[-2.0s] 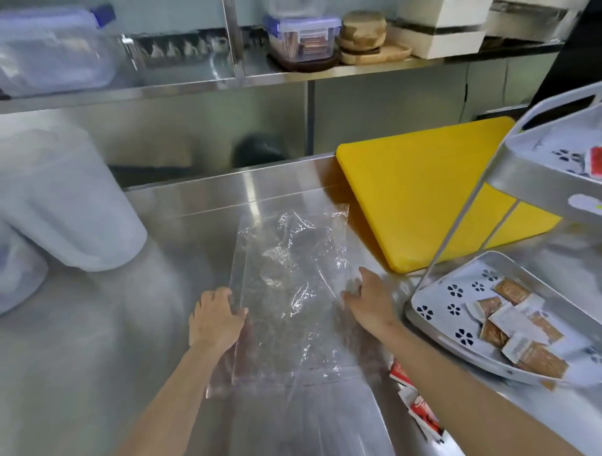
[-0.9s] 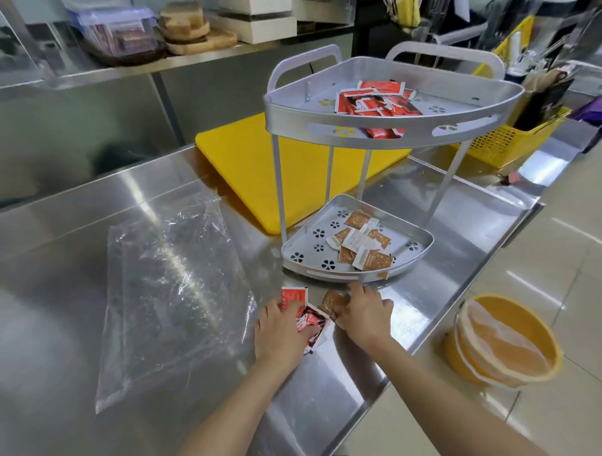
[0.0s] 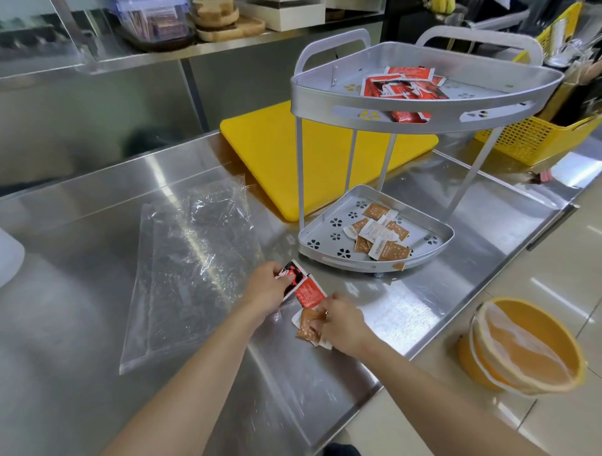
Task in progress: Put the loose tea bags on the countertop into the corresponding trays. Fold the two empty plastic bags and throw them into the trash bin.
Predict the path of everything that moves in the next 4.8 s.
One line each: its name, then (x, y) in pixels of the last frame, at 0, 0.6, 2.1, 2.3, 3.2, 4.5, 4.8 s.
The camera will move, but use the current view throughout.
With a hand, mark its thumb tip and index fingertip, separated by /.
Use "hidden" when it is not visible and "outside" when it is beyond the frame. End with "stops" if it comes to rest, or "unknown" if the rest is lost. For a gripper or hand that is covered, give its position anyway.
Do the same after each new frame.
clear plastic bags: (193, 271) (193, 271) (193, 271) (193, 271) (193, 271) (210, 286) (210, 277)
red tea bags: (300, 284) (312, 292) (359, 232) (393, 106) (400, 91) stops
brown and white tea bags: (311, 326) (300, 341) (426, 278) (390, 238) hidden (380, 250) (380, 250)
left hand: (291, 270)/(289, 275) (318, 303)/(302, 275) (372, 212)/(371, 203) (408, 66)/(404, 65) (292, 34)/(290, 33) (174, 282)/(172, 300) (164, 273)/(163, 271)
right hand: (314, 319)/(315, 320) (297, 330)/(323, 303) (422, 274)/(410, 254) (387, 231)/(393, 223) (343, 229)/(338, 221) (255, 266)/(262, 262) (257, 261)/(261, 267)

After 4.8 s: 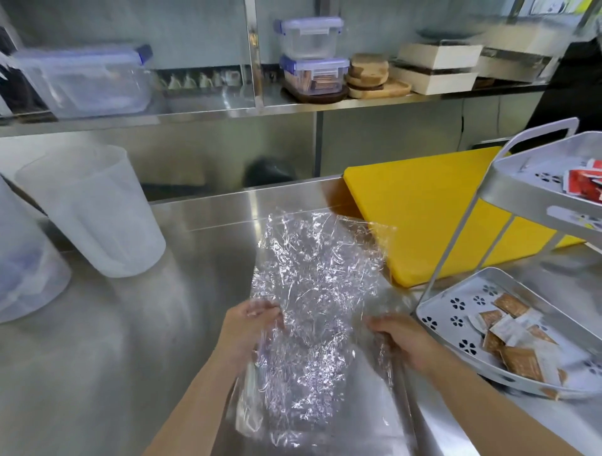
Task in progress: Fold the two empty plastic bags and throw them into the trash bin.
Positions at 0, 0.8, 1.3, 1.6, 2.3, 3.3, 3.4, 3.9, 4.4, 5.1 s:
clear plastic bags: (322, 329) (320, 335) (327, 341) (327, 345) (330, 404) (326, 285) (321, 282) (353, 309) (356, 332) (365, 425)
left hand: (281, 311)/(281, 309) (255, 332)/(258, 330) (268, 328)/(266, 336) (266, 347)/(267, 335) (255, 344)/(266, 354) (338, 303)/(248, 250) (331, 291)/(240, 257) (319, 309)/(322, 306) (290, 312)/(300, 312) (361, 388)/(364, 359)
right hand: (364, 323)/(369, 331) (379, 319)/(371, 309) (380, 336)/(380, 318) (380, 332)/(374, 317) (393, 344)/(366, 347) (359, 272)/(364, 272) (357, 275)/(361, 271) (403, 300)/(387, 280) (407, 332)/(381, 307) (388, 342)/(373, 360)

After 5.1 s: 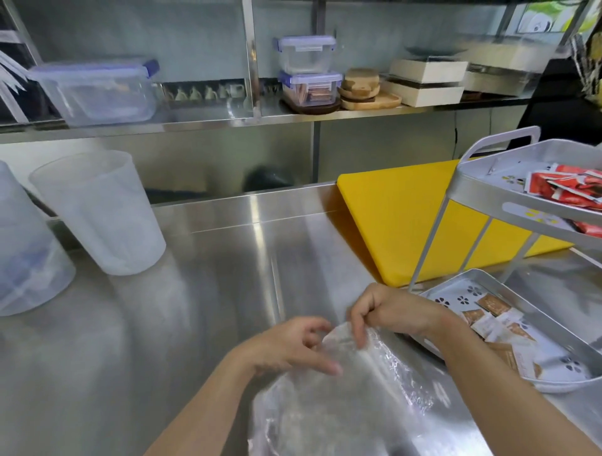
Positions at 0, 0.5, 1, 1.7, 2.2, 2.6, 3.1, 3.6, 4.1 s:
clear plastic bags: (339, 400) (319, 331) (331, 344) (353, 391) (384, 410) (519, 445) outside outside outside
left hand: (340, 371)/(344, 346) (305, 299)/(297, 304) (319, 346)/(312, 319) (293, 327)/(335, 364) (357, 413)/(341, 383) (484, 444)/(459, 400) outside outside outside
right hand: (367, 330)/(349, 343) (320, 313)/(355, 262) (342, 320)/(346, 317) (392, 358)/(361, 358) (444, 389)/(405, 379) outside/(548, 418) outside outside outside

